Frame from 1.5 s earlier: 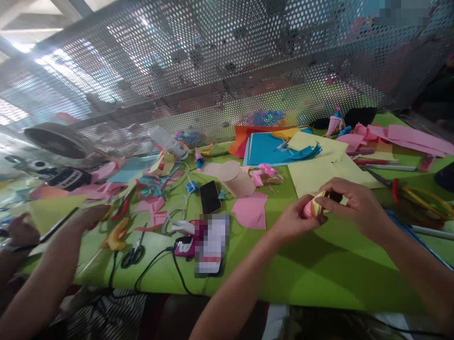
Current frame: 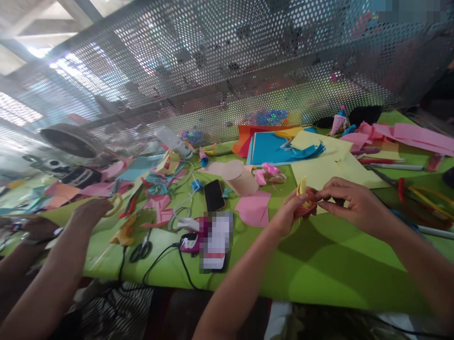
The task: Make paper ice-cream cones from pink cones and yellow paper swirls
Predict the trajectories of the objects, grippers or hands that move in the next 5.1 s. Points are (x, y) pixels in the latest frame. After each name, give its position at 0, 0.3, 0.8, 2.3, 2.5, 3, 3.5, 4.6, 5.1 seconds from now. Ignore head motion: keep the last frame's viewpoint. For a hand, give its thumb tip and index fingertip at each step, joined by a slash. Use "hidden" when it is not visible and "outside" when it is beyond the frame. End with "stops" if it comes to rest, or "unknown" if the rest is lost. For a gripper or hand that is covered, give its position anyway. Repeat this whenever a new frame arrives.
yellow paper swirl: (302, 188) (303, 189) (320, 199) (313, 201) (314, 203) (316, 201) (318, 204) stops
left hand: (308, 194)/(315, 196) (313, 197)/(314, 193) (333, 214)/(322, 204) (330, 229)/(320, 199) (329, 231)/(322, 204) (330, 223)/(319, 207) (329, 235)/(319, 208) (328, 220)/(319, 206) (328, 224)/(319, 211)
right hand: (319, 203)/(313, 203) (318, 203)/(318, 200) (315, 198)/(315, 193) (317, 208)/(320, 211) (318, 210)/(320, 212) (316, 208)/(318, 205) (319, 210)/(321, 211) (322, 204)/(319, 192) (323, 199)/(316, 196)

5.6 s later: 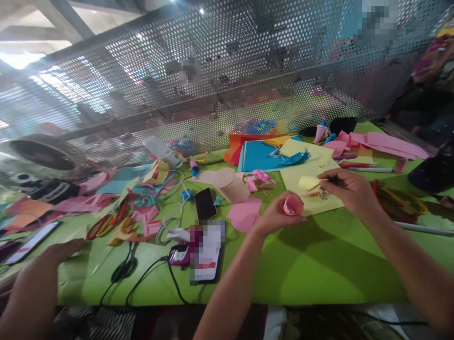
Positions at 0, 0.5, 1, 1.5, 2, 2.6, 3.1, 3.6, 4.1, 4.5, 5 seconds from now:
pink paper cone: (293, 205) (279, 194) (285, 198) (287, 198) (284, 197) (284, 196) (281, 195) (291, 199) (291, 205) (265, 189) (271, 192)
yellow paper swirl: (309, 182) (303, 212) stops
crumpled beige wad: (323, 194) (332, 193) (338, 193) (305, 199) (303, 200) (303, 197) (305, 192) (312, 188) (268, 183) (283, 180) (283, 184)
left hand: (311, 225)/(299, 207) (296, 204)/(283, 192) (304, 211)/(291, 199) (310, 209)/(297, 197) (304, 203)/(296, 199) (305, 204)/(298, 192) (297, 201)/(289, 196) (303, 214)/(297, 199) (310, 226)/(303, 209) (283, 186)/(278, 186) (289, 190)/(282, 196)
right hand: (321, 183)/(319, 179) (318, 185)/(314, 177) (336, 194)/(336, 193) (300, 202)/(301, 199) (308, 193)/(312, 197) (304, 198)/(307, 192) (313, 189)/(316, 182) (317, 183)/(316, 175) (273, 186)/(273, 183) (285, 178)/(290, 178) (295, 194)/(283, 187)

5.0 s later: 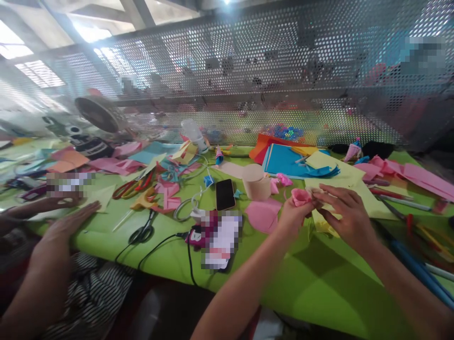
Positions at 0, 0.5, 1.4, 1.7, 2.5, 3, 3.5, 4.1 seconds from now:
pink paper cone: (301, 197) (314, 207) (315, 208) (316, 210) (313, 208) (313, 208) (315, 212) (308, 202)
crumpled beige wad: (315, 194) (324, 197) (323, 192) stops
left hand: (323, 201)/(311, 204) (331, 218)/(321, 209) (340, 226)/(321, 209) (342, 232)/(321, 213) (339, 228)/(318, 211) (338, 231)/(319, 212) (336, 237)/(321, 215) (331, 220)/(314, 207)
right hand: (325, 206)/(315, 196) (331, 211)/(321, 203) (319, 220)/(316, 213) (321, 218)/(317, 206) (320, 220)/(315, 207) (322, 218)/(321, 213) (320, 222)/(317, 220) (337, 209)/(333, 203)

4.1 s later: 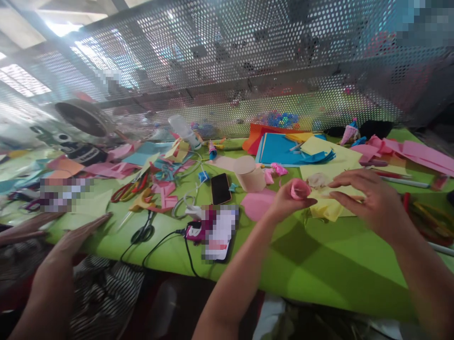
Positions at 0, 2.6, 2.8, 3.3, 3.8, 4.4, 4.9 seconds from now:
pink paper cone: (300, 191) (325, 206) stops
pink hot glue gun: hidden hidden outside (407, 222) (396, 223) (395, 224) (392, 229)
left hand: (323, 206)/(307, 195) (340, 219)/(330, 210) (340, 219)/(330, 210) (339, 221)/(332, 210) (338, 221)/(333, 210) (334, 218)/(333, 208) (333, 215)/(329, 208)

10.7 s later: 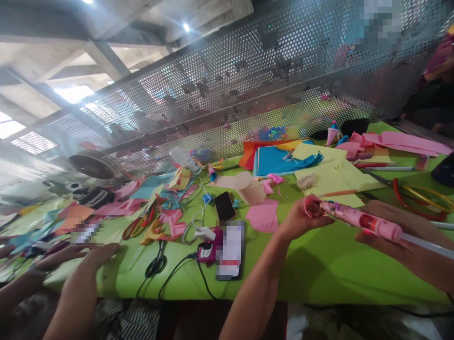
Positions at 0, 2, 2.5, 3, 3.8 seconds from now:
pink paper cone: (313, 206) (316, 210) (317, 208) (315, 205) (302, 198)
pink hot glue gun: (360, 220) (375, 225) (387, 218) hidden hidden
left hand: (339, 229)/(324, 211) (334, 220)/(318, 211) (333, 215)/(321, 209) (326, 214)/(318, 208) (324, 208)/(311, 199)
right hand: (354, 233)/(357, 223) (374, 242)/(372, 221) (379, 235)/(377, 222) unknown

